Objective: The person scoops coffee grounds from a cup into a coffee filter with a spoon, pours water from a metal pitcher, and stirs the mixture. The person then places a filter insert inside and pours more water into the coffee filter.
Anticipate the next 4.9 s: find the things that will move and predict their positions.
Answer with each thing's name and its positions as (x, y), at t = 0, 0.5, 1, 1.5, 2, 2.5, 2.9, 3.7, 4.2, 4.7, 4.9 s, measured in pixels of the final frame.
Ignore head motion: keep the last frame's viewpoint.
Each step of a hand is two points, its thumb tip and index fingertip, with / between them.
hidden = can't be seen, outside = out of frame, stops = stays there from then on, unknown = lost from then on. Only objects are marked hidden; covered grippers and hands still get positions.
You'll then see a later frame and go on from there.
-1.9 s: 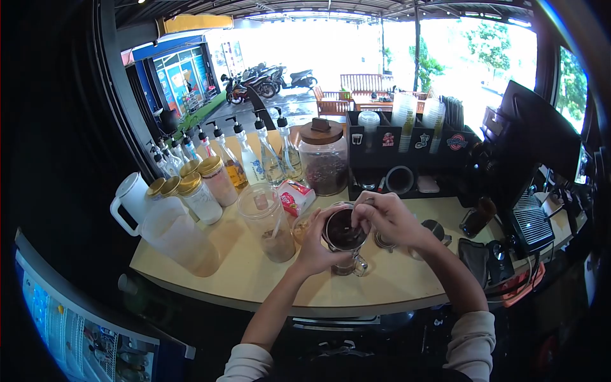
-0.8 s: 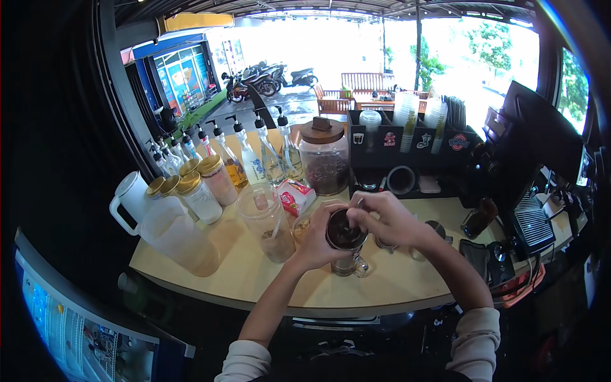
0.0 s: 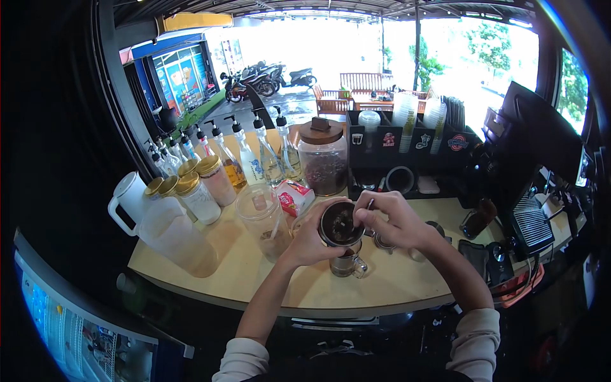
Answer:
metal spoon: (363, 214) (356, 208) (349, 211) (357, 213) (355, 214) (355, 212) (367, 208) (361, 217) (336, 209) (327, 207) (325, 211)
left hand: (347, 252)/(344, 199) (351, 253)/(344, 201) (350, 253)/(345, 204) (351, 254)/(342, 205) (351, 253)/(338, 203) (355, 248)/(334, 202) (358, 248)/(336, 205) (350, 234)/(347, 219) (341, 217)/(338, 215) (335, 211)/(335, 205) (329, 210)/(330, 204)
right hand: (355, 219)/(359, 217) (349, 205)/(355, 210) (340, 217)/(350, 218) (348, 213)/(353, 220) (353, 205)/(355, 217) (356, 206)/(354, 218) (380, 190)/(374, 197) (353, 216)/(353, 218) (445, 230)/(446, 224) (444, 236)/(443, 241) (439, 221)/(440, 225)

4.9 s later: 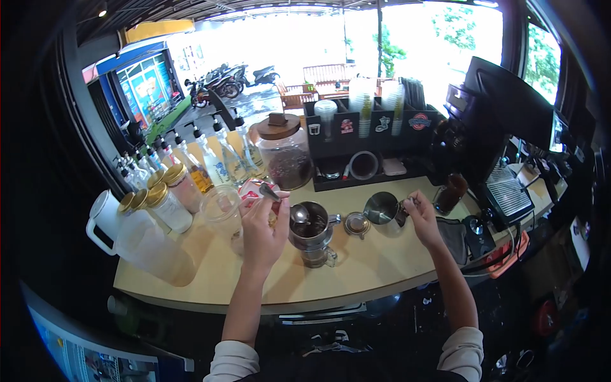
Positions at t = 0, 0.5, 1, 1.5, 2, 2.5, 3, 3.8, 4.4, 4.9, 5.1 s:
metal spoon: (283, 203) (277, 199) (280, 196) (283, 197) (275, 198) (262, 199) (264, 201) (274, 203) (277, 205) (278, 206) (282, 207)
small metal pitcher: (385, 213) (304, 187) (295, 184) (294, 185) (289, 186) (279, 188) (279, 187) (289, 192) (294, 195) (360, 224) (382, 228)
left hand: (285, 202)/(286, 196) (280, 198)/(280, 191) (282, 195)/(282, 189) (285, 196)/(285, 190) (278, 196)/(278, 189) (265, 199)/(266, 192) (265, 201)/(267, 197) (276, 202)/(276, 195) (279, 204)/(279, 197) (282, 208)/(283, 200) (287, 209)/(288, 201)
right hand: (405, 201)/(407, 204) (346, 169)/(358, 168) (334, 171)/(349, 167) (332, 173)/(346, 166) (328, 171)/(343, 165) (322, 172)/(336, 165) (329, 167)/(344, 161) (349, 167)/(362, 162) (354, 168)/(367, 166) (406, 204)/(412, 206) (412, 213)/(417, 218)

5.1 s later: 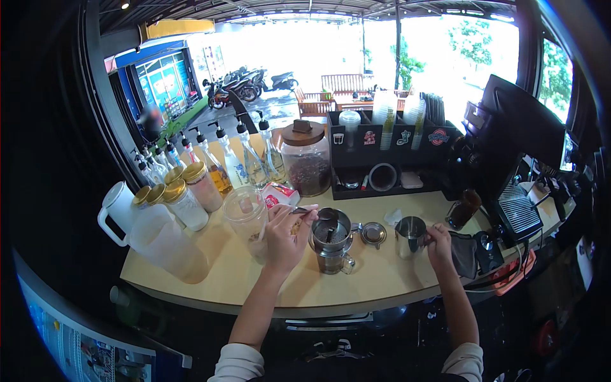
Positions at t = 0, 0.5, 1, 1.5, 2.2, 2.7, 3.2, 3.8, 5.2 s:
metal spoon: (309, 212) (317, 215) (329, 227) (341, 239) (341, 237) (345, 229) (354, 227) (339, 210) (325, 207)
left hand: (314, 214)/(315, 206) (322, 215)/(325, 210) (340, 231)/(344, 214) (345, 250)/(325, 213) (342, 249)/(325, 208) (339, 253)/(329, 205) stops
right hand: (428, 226)/(432, 231) (426, 234)/(430, 230) (350, 227)/(342, 214) (354, 252)/(347, 237) (358, 251)/(348, 239) (362, 253)/(345, 240) (361, 230)/(356, 229) (339, 217)/(337, 216) (319, 217)/(331, 215)

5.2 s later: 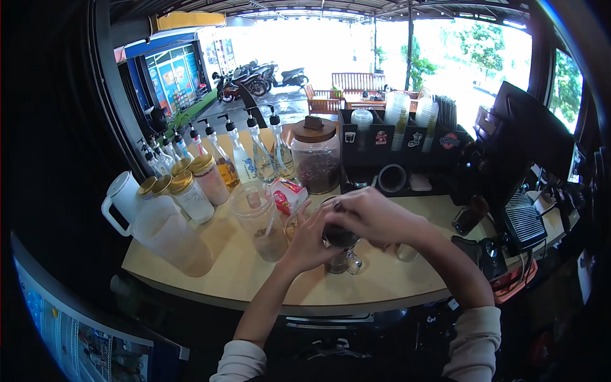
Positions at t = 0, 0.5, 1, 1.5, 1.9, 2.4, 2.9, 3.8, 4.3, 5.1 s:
metal coffee filter cup: (339, 229) (328, 216) (335, 217) (339, 218) (340, 218) (337, 215) (339, 215) (337, 221) stops
metal spoon: (339, 207) (345, 208) (351, 218) (358, 213) (359, 216) (407, 222) (390, 251) stops
small metal pitcher: (407, 251) (407, 251) (407, 251) (407, 251) (407, 251) (407, 251) (407, 251) (415, 241) (411, 221) (387, 200)
left hand: (348, 249)/(342, 205) (344, 237)/(321, 196) (348, 243)/(328, 199) (350, 245)/(332, 199) (350, 245)/(335, 199) (348, 234)/(329, 193) (352, 234)/(333, 198) (351, 240)/(328, 200) (351, 240)/(334, 200) (351, 243)/(338, 196)
right hand: (331, 217)/(343, 215) (353, 194)/(352, 207) (353, 215)/(348, 220) (364, 206)/(355, 214) (362, 211)/(356, 218) (416, 226)/(410, 227) (387, 267)/(388, 257) (431, 240)/(430, 241) (430, 213)/(434, 217) (397, 186)/(409, 185)

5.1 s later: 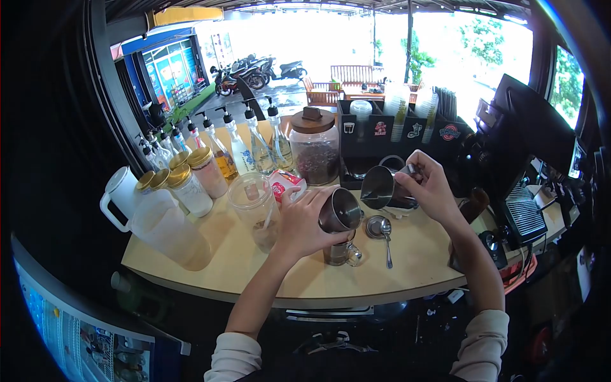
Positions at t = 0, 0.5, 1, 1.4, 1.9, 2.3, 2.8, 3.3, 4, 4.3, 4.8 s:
small metal pitcher: (387, 189) (382, 188) (378, 185) (373, 179) (364, 177) (371, 178) (375, 180) (375, 182) (397, 187) (415, 216) (423, 232)
left hand: (350, 235)/(337, 186) (351, 236)/(339, 188) (350, 236)/(338, 189) (351, 237)/(335, 194) (355, 235)/(335, 195) (352, 231)/(332, 191) (350, 230)/(335, 187) (344, 227)/(331, 186) (346, 226)/(327, 189) (344, 227)/(326, 188) (346, 234)/(327, 198)
right hand: (397, 176)/(410, 176) (388, 175)/(403, 174) (383, 173)/(398, 172) (378, 166)/(393, 165) (368, 164)/(383, 160) (376, 164)/(392, 162) (380, 168)/(396, 166) (380, 171)/(396, 169) (412, 176)/(419, 179) (432, 206)/(437, 211) (441, 226)/(444, 234)

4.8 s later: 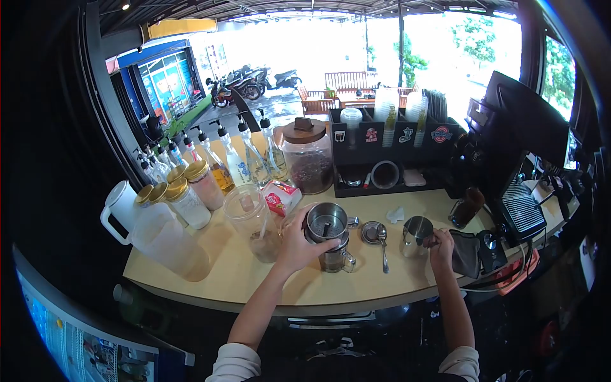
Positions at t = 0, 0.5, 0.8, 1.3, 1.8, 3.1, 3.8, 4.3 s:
clear plastic jar with brown powder: (253, 223) (253, 223) (253, 223) (256, 218) (271, 229) stops
left hand: (338, 241)/(318, 206) (336, 246)/(310, 200) (290, 240)/(270, 212) (276, 248)/(250, 227) (275, 254)/(246, 226) stops
right hand: (436, 229)/(439, 236) (442, 226)/(444, 230) (422, 202)/(428, 196) (265, 229)/(258, 219) (274, 238)/(274, 236) (277, 249)/(273, 246) (278, 246)/(277, 242) (273, 244)/(270, 243)

